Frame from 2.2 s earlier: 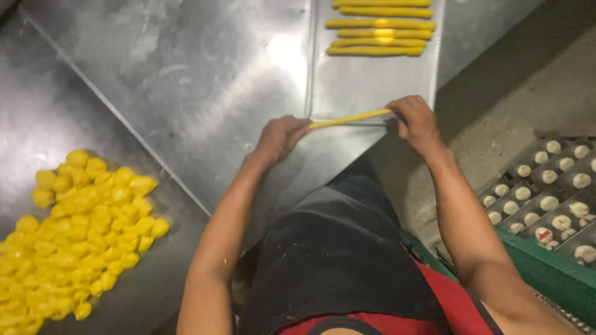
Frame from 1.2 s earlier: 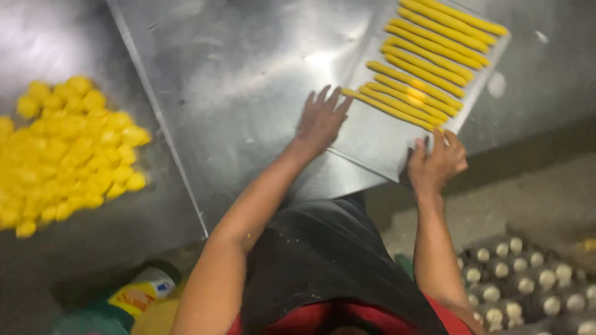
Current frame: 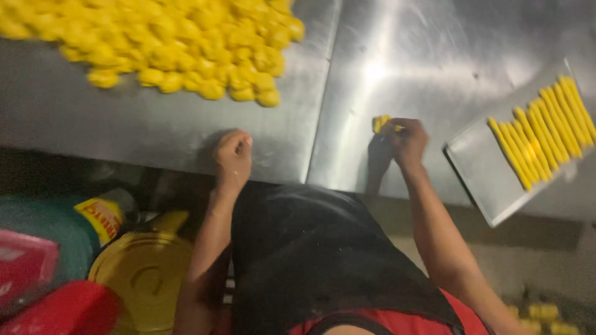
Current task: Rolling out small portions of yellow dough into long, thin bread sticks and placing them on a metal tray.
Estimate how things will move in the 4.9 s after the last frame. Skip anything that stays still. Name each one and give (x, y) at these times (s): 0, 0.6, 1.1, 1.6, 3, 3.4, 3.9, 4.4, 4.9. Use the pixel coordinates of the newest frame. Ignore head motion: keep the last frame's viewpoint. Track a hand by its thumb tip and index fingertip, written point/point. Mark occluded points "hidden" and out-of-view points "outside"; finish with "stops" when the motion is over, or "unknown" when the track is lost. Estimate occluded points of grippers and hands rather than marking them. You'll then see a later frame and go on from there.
yellow dough piece: (382, 124) (374, 126) (373, 139) (395, 114) (377, 135) (369, 159) (493, 166) (507, 159) (506, 162)
left hand: (249, 139)/(248, 135) (284, 153)/(282, 148) (280, 153)/(278, 148) (279, 150)/(277, 145) (384, 132)/(371, 94) (347, 172)/(344, 147) (486, 146)/(491, 143) (494, 127)/(501, 128) (362, 152)/(360, 148)
right hand: (389, 125)/(394, 121) (380, 94)/(391, 98) (366, 132)/(386, 110) (381, 82)/(409, 62) (406, 137)/(437, 118) (404, 181)/(420, 167) (531, 198)/(539, 195) (537, 198)/(554, 195) (443, 126)/(450, 115)

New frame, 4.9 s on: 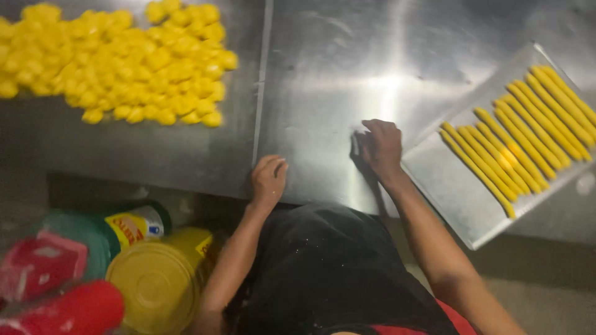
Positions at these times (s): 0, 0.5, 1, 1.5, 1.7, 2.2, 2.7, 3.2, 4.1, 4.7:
yellow dough piece: hidden (191, 95) (315, 126) (317, 130) (318, 131) (322, 135) (327, 139) (330, 121) (336, 107) (340, 115)
left hand: (285, 165)/(282, 161) (177, 205)/(176, 203) (162, 160)/(163, 157) (208, 165)/(208, 162) (198, 169)/(198, 166) (200, 169)/(199, 164) (193, 168)/(193, 164) (145, 149)/(152, 150) (299, 168)/(296, 152) (350, 132)/(335, 82)
right hand: (364, 134)/(367, 123) (196, 102)/(183, 91) (322, 130)/(319, 125) (301, 104)/(318, 96) (305, 105)/(319, 116) (307, 107)/(319, 112) (302, 134)/(322, 109) (300, 106)/(321, 80) (316, 81)/(333, 56) (338, 93)/(364, 72)

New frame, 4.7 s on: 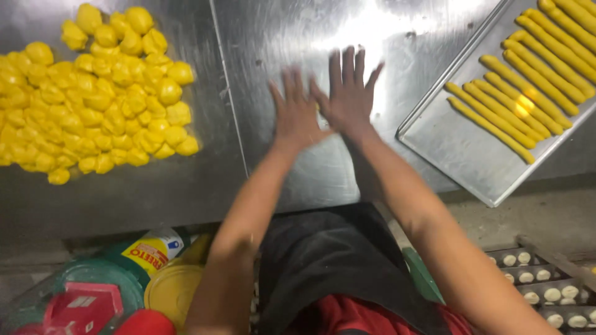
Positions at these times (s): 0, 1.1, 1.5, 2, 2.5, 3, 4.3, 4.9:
yellow dough piece: (323, 109) (309, 154) (404, 167) (492, 145) (480, 142) stops
left hand: (340, 128)/(308, 74) (284, 177)/(279, 152) (379, 170)/(380, 161) (463, 126)/(463, 124) (370, 132)/(371, 122) (179, 224)/(177, 221) (188, 220)/(186, 215) (189, 221)/(187, 218)
right hand: (314, 87)/(338, 52) (347, 171)/(349, 160) (456, 201)/(455, 183) (527, 172)/(537, 171) (490, 160)/(502, 151) (178, 130)/(157, 117) (252, 115)/(275, 123) (243, 138)/(260, 137)

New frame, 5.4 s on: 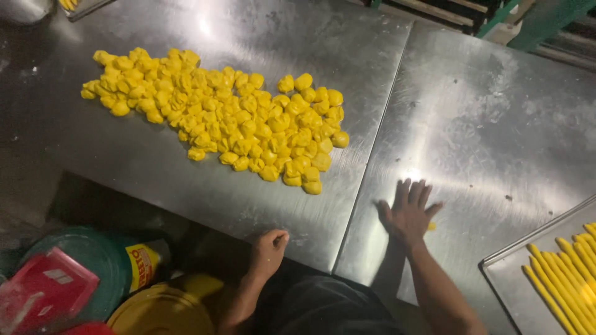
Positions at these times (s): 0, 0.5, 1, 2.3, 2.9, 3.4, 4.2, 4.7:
yellow dough piece: (413, 224) (412, 234) (412, 244) (418, 223) (434, 264) (548, 306) stops
left hand: (288, 236)/(286, 234) (398, 255)/(410, 241) (412, 288)/(429, 253) (411, 230)/(398, 195) (452, 277)/(453, 262) (543, 280)/(546, 279) (406, 247)/(402, 239) (283, 254)/(279, 250)
right hand: (381, 200)/(407, 180) (406, 267)/(411, 240) (413, 267)/(421, 243) (443, 230)/(470, 213) (463, 290)/(467, 279) outside (474, 255)/(478, 246) (310, 180)/(311, 169)

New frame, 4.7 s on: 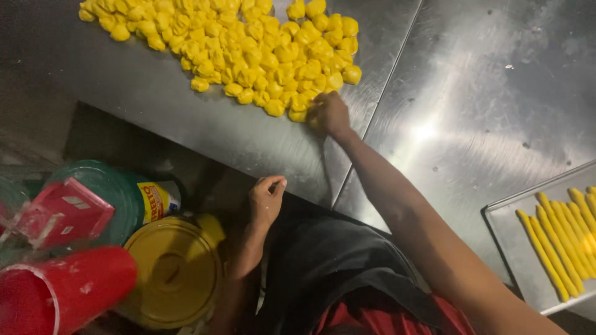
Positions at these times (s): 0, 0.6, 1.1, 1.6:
yellow dough piece: (315, 115) (441, 163) (432, 167) hidden
left hand: (284, 181)/(281, 178) (333, 163)/(332, 160) (342, 174)/(340, 169) (349, 176)/(346, 170)
right hand: (316, 111)/(318, 99) (461, 133)/(470, 127) (426, 139)/(433, 150) (423, 145)/(433, 154)

